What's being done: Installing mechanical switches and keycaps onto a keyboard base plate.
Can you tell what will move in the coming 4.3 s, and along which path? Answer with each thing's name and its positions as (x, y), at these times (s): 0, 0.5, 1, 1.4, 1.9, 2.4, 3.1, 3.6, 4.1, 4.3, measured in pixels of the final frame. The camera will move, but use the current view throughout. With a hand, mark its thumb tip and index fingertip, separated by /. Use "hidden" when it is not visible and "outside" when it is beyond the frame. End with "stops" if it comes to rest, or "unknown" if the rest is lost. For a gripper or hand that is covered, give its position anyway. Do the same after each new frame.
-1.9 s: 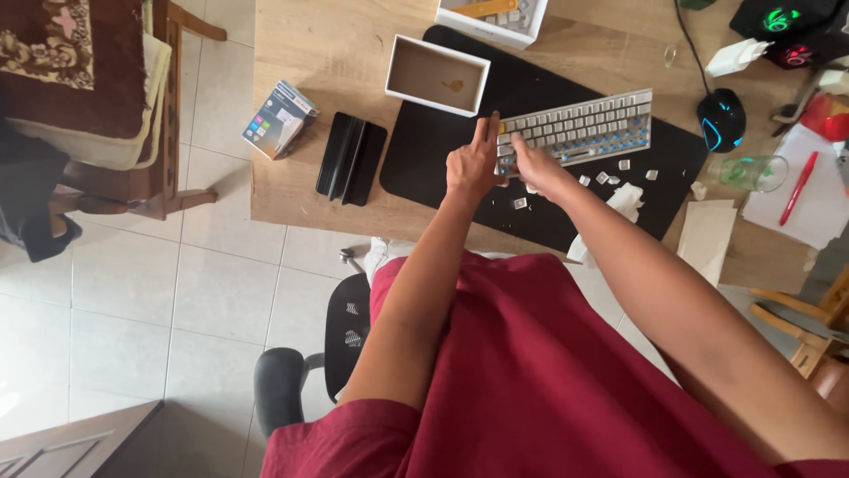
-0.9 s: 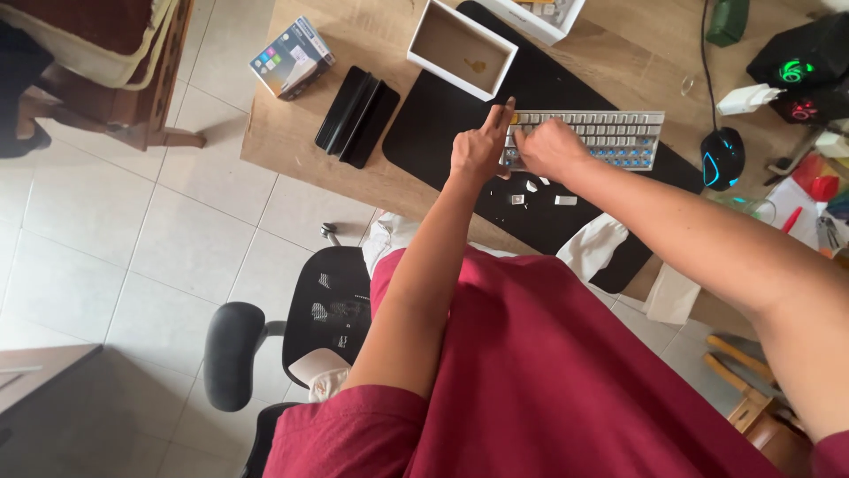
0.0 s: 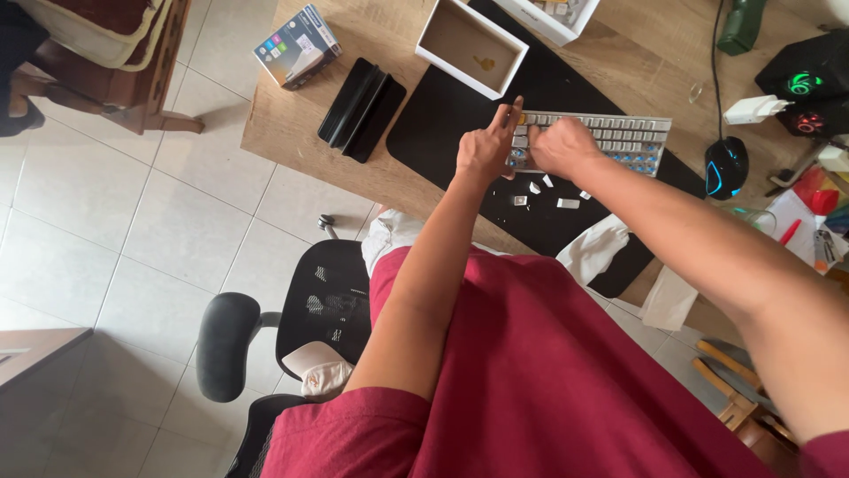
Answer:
right hand: (529, 153)/(548, 138) (518, 166)/(548, 151) (521, 165)/(553, 150) (524, 164)/(545, 137) (526, 162)/(549, 151) (527, 161)/(552, 150) (524, 160)/(559, 150) (521, 162)/(541, 137) (522, 158)/(540, 142) (515, 165)/(541, 144)

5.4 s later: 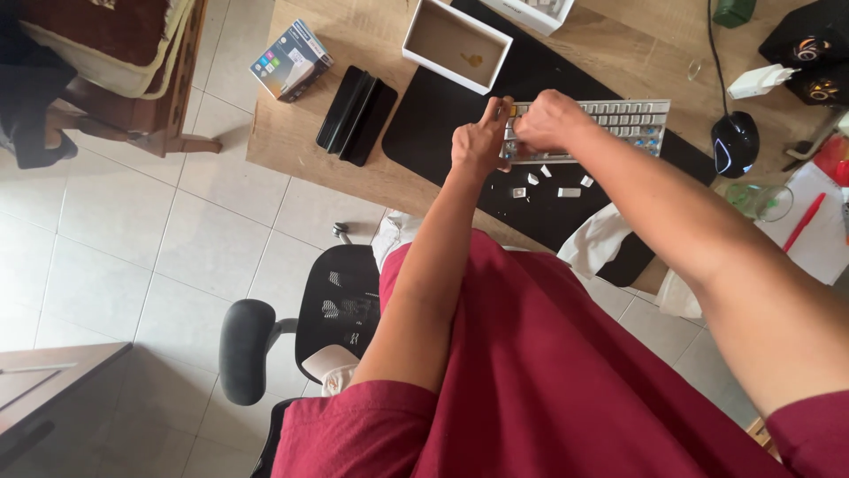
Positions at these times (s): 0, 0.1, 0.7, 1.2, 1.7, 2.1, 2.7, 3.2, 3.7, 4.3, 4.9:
white mechanical keyboard: (586, 131) (587, 133) (586, 133) (583, 134) (586, 137) (586, 139) (586, 138) (585, 139) (586, 143) (590, 149) (598, 154)
metal keycap puller: hidden hidden hidden hidden hidden hidden hidden (560, 170) (553, 172) (556, 173) (610, 195)
left hand: (505, 174)/(506, 98) (505, 174)/(506, 99) (505, 174)/(504, 98) (502, 174)/(502, 98) (513, 175)/(518, 99) (511, 175)/(516, 102) (512, 175)/(515, 102) (512, 177)/(519, 103) (512, 181)/(520, 102) (514, 174)/(525, 112) (531, 142)/(537, 126)
right hand: (517, 153)/(539, 133) (520, 153)/(543, 137) (517, 150)/(543, 137) (516, 151)/(539, 137) (514, 153)/(537, 135) (514, 155)/(541, 139) (509, 159)/(536, 137) (553, 170)/(577, 160) (545, 181)/(571, 173) (542, 170)/(563, 181) (605, 197)/(605, 192)

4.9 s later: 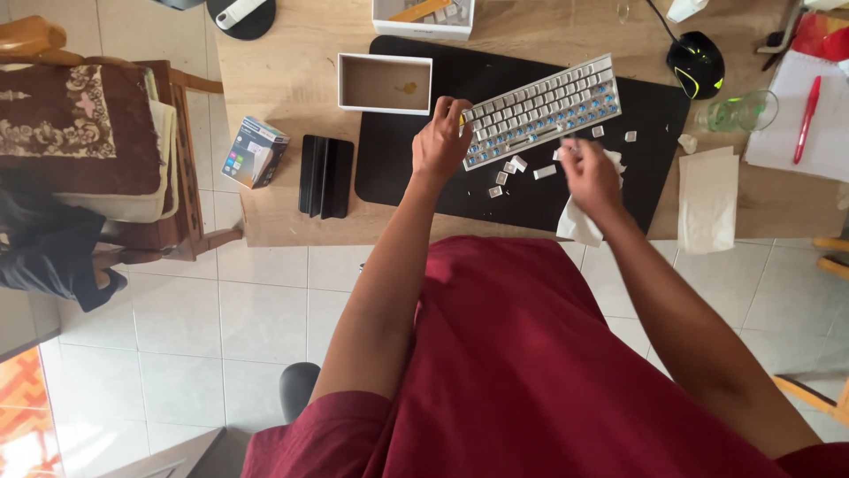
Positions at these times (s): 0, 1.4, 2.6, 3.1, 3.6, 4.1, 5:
white mechanical keyboard: (537, 112) (554, 102) (540, 110) stops
metal keycap puller: (570, 146) hidden hidden hidden (617, 80) (602, 99) (606, 111)
left hand: (470, 124)/(468, 108) (512, 117)/(509, 84) (550, 145)/(553, 65) stops
right hand: (563, 150)/(567, 144) (587, 100)/(618, 122) (584, 105)/(612, 112) (586, 108)/(616, 111) (609, 87)/(614, 63) (600, 104)/(602, 98) (609, 87)/(601, 104)

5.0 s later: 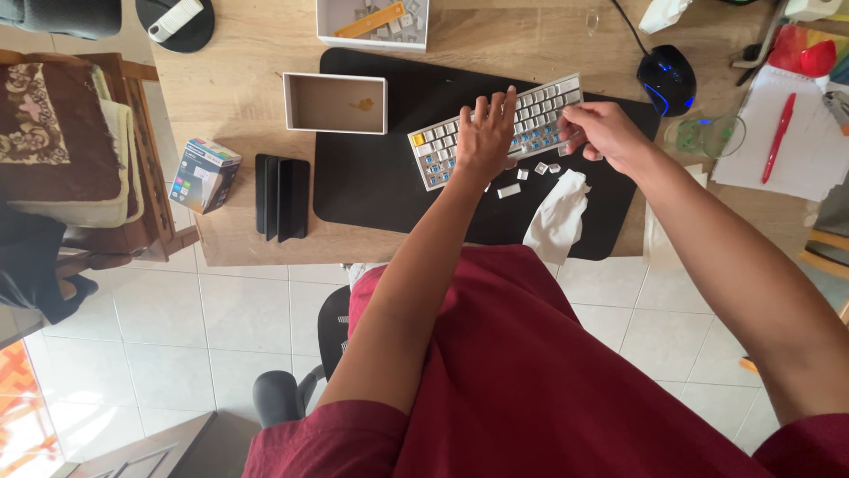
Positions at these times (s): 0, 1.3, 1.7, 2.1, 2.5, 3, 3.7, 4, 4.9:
metal keycap puller: (566, 134) (565, 134) (563, 131) (560, 129) hidden hidden (539, 158) (547, 157) hidden
right hand: (569, 110)/(562, 126) (563, 108)/(562, 129) (560, 108)/(563, 129) (555, 113)/(560, 141) (550, 107)/(568, 123) (552, 108)/(560, 129) (540, 151)/(555, 173) (540, 156)/(560, 177) (537, 108)/(540, 135)

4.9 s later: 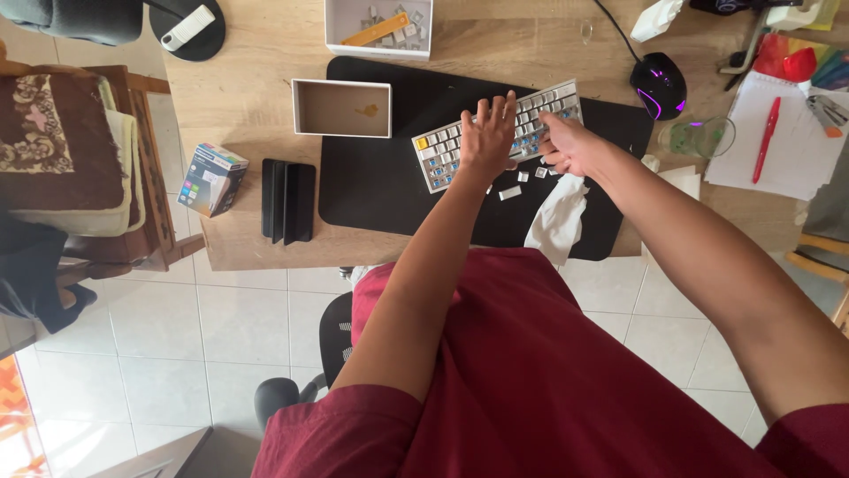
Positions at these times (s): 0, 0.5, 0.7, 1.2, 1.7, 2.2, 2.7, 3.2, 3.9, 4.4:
right hand: (539, 113)/(542, 139) (538, 114)/(535, 138) (537, 115)/(540, 134) (539, 116)/(546, 135) (544, 110)/(537, 128) (543, 111)/(536, 131) (541, 116)/(551, 136) (545, 115)/(560, 138) (539, 119)/(549, 136) (540, 116)/(557, 134)

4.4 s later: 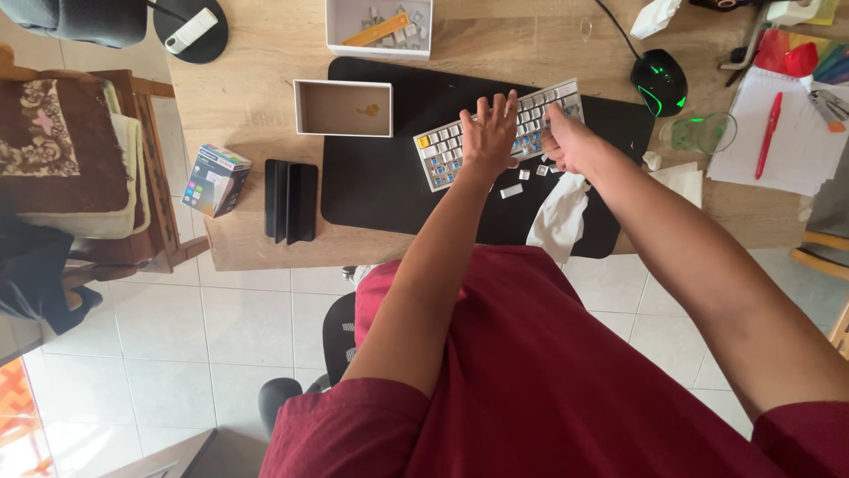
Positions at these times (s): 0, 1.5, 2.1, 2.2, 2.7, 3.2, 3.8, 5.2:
metal keycap puller: hidden (640, 84) (545, 155) (534, 158) hidden hidden hidden hidden
right hand: (544, 111)/(561, 130) (609, 114)/(635, 98) (539, 167)/(553, 157) (529, 178)/(544, 172) (549, 141)/(556, 156) (537, 113)/(534, 129) (530, 110)/(532, 137) (530, 118)/(530, 134)

